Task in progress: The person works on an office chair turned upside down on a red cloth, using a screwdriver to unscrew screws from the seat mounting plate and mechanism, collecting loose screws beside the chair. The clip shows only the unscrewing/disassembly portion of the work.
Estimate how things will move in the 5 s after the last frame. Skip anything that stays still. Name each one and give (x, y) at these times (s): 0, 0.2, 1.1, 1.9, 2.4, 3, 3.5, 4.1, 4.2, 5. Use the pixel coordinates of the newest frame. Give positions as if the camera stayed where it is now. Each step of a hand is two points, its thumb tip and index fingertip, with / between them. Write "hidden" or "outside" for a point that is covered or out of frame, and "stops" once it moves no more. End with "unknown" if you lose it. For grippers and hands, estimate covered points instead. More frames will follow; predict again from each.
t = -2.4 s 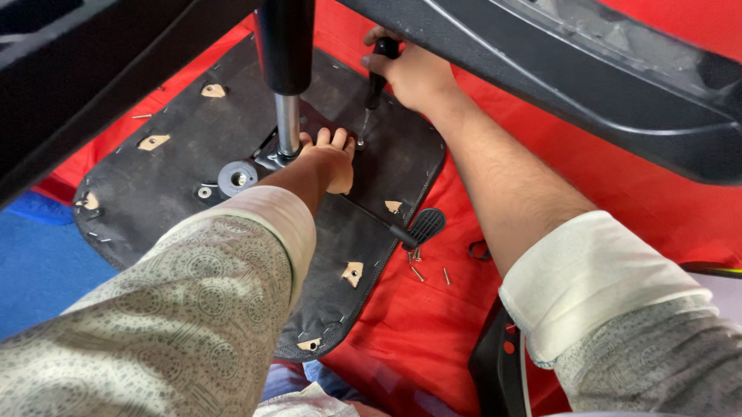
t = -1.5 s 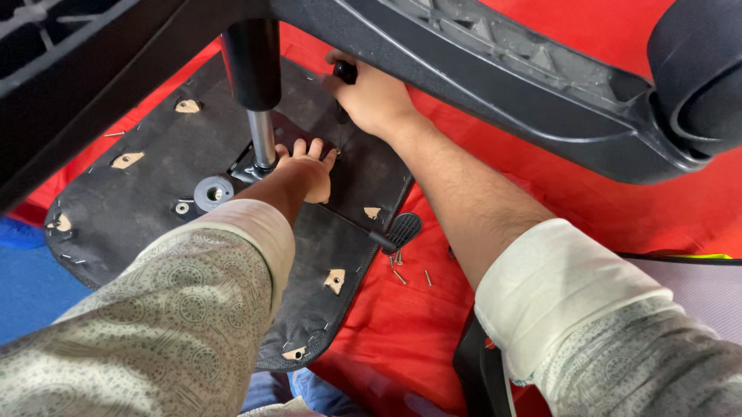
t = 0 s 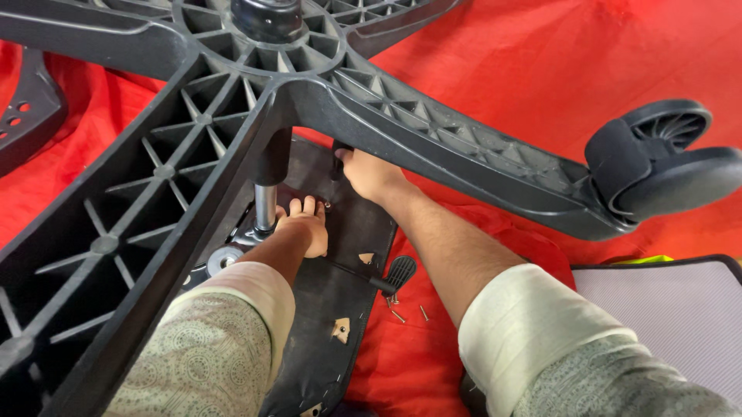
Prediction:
black-handled screwdriver: (337, 166) (334, 153) (319, 185) (323, 161) (324, 163) (326, 164) (328, 167) (323, 167) stops
left hand: (323, 252)/(319, 200) (322, 250)/(317, 202) (332, 184)/(325, 171) (331, 175)/(328, 155) (322, 175)/(325, 159) (330, 180)/(324, 158) (325, 177)/(322, 164) (331, 184)/(322, 162) (333, 186)/(320, 163) (322, 182)/(318, 165)
right hand: (337, 149)/(346, 140) (323, 153)/(337, 142) (311, 160)/(317, 158) (316, 158)/(315, 130) (321, 157)/(317, 129) (315, 157)/(318, 134) (319, 155)/(330, 132) (312, 159)/(317, 131) (311, 160)/(312, 136) (315, 156)/(315, 128)

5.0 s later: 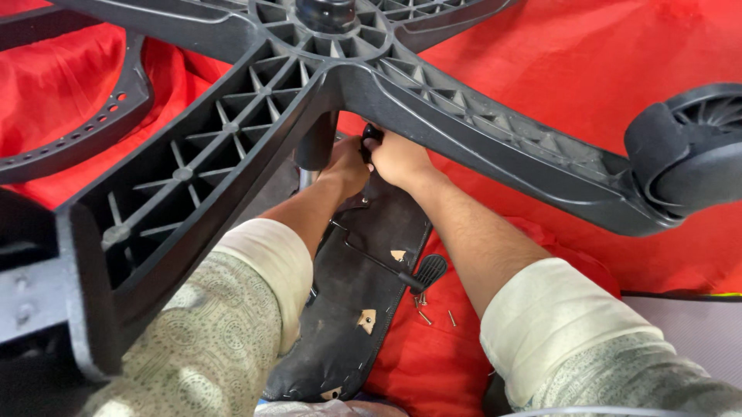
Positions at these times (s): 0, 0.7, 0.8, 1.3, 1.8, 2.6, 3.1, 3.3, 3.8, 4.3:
right hand: (365, 140)/(364, 114) (360, 141)/(365, 126) (364, 144)/(363, 128) (358, 146)/(361, 131) (356, 144)/(363, 126) (363, 143)/(363, 125) (365, 144)/(362, 130) (369, 145)/(375, 140) (368, 146)/(373, 142) (363, 142)/(362, 126)

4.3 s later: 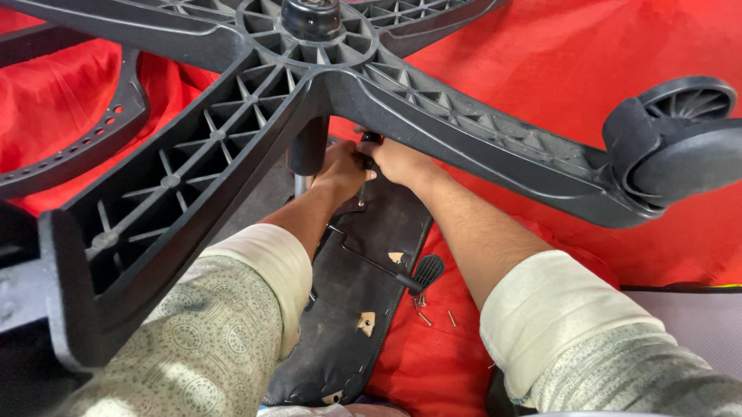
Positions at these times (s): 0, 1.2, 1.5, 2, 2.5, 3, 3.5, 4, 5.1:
black-handled screwdriver: (368, 161) (366, 158) (362, 158) (364, 157) (377, 147) (374, 144) (379, 146) (380, 144) (375, 148)
left hand: (372, 175)/(362, 159) (372, 174)/(362, 156) (359, 167)/(367, 153) (368, 172)/(359, 162) (374, 235)/(361, 222) (380, 236)/(364, 217) (384, 236)/(373, 200) (385, 232)/(375, 194) (378, 230)/(370, 198)
right hand: (359, 145)/(357, 130) (358, 146)/(362, 125) (355, 145)/(363, 125) (366, 143)/(367, 125) (375, 137)/(376, 130) (369, 130)/(373, 115) (371, 135)/(373, 119) (371, 133)/(373, 117) (365, 139)/(366, 123)

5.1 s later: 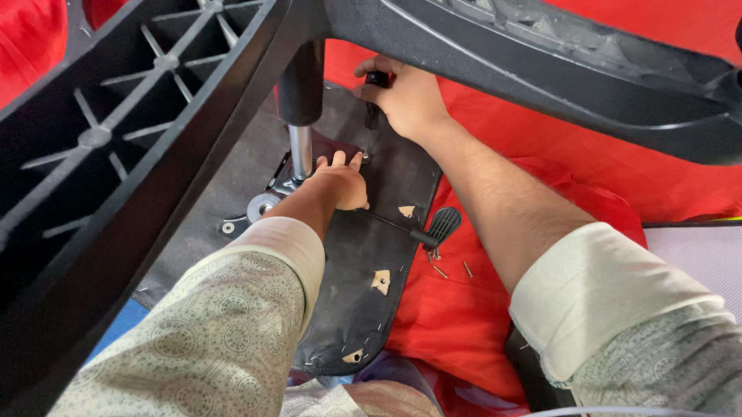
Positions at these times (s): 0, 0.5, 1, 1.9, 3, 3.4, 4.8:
black-handled screwdriver: (373, 109) (375, 108) (378, 110) (359, 116) (358, 124) stops
left hand: (366, 205)/(359, 168) (365, 208)/(360, 167) (363, 205)/(356, 175) (360, 127)/(362, 114) (360, 129)/(361, 123) (360, 134)/(362, 121) (361, 146)/(358, 126)
right hand: (362, 96)/(365, 76) (363, 91)/(371, 78) (373, 91)/(375, 79) (355, 102)/(352, 75) (346, 112)/(365, 103) (356, 108)/(359, 109) (365, 106)/(370, 104)

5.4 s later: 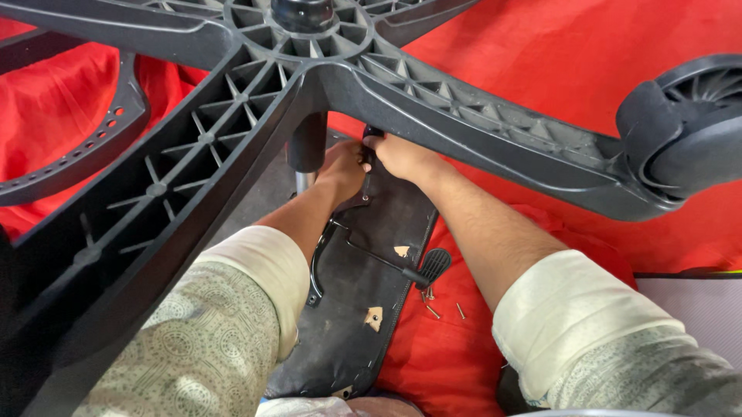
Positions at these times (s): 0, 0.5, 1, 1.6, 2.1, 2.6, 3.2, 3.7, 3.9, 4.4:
right hand: (365, 138)/(374, 129) (369, 140)/(376, 128) (369, 141)/(379, 129) (368, 144)/(372, 128) (367, 139)/(378, 123) (369, 140)/(382, 130) (368, 138)/(374, 119) (369, 140)/(375, 124) (378, 131)/(393, 119) (374, 135)/(387, 121)

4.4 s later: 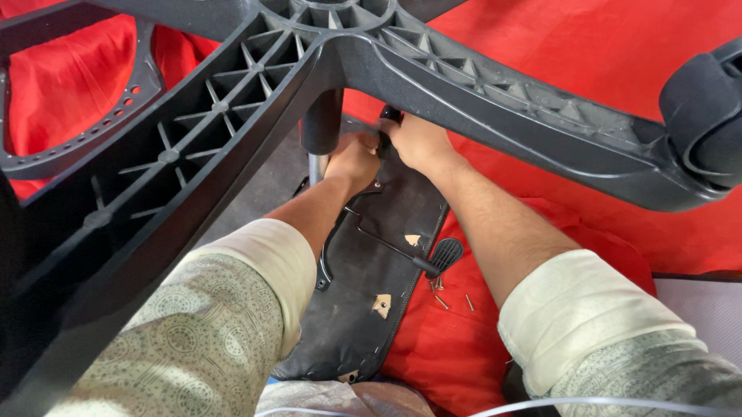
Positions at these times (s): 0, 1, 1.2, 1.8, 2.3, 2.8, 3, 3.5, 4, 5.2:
black-handled screwdriver: (385, 137) (392, 124) (391, 121) (393, 119) (395, 117) (388, 120) (386, 119) (384, 117) (381, 121) (381, 111)
left hand: (371, 154)/(378, 143) (367, 182)/(366, 141) (370, 185)/(375, 152) (350, 181)/(365, 177) (350, 181)/(367, 182) (376, 183)/(378, 171) (377, 177)/(376, 164) (376, 172)/(376, 154) (375, 171)/(375, 149) (371, 171)/(370, 137)
right hand: (381, 124)/(394, 111) (384, 116)/(390, 95) (390, 111)/(390, 74) (400, 109)/(395, 76) (393, 110)/(402, 71) (377, 112)/(384, 86) (388, 109)/(376, 76) (380, 112)/(380, 72) (374, 116)/(374, 89) (377, 103)/(374, 68)

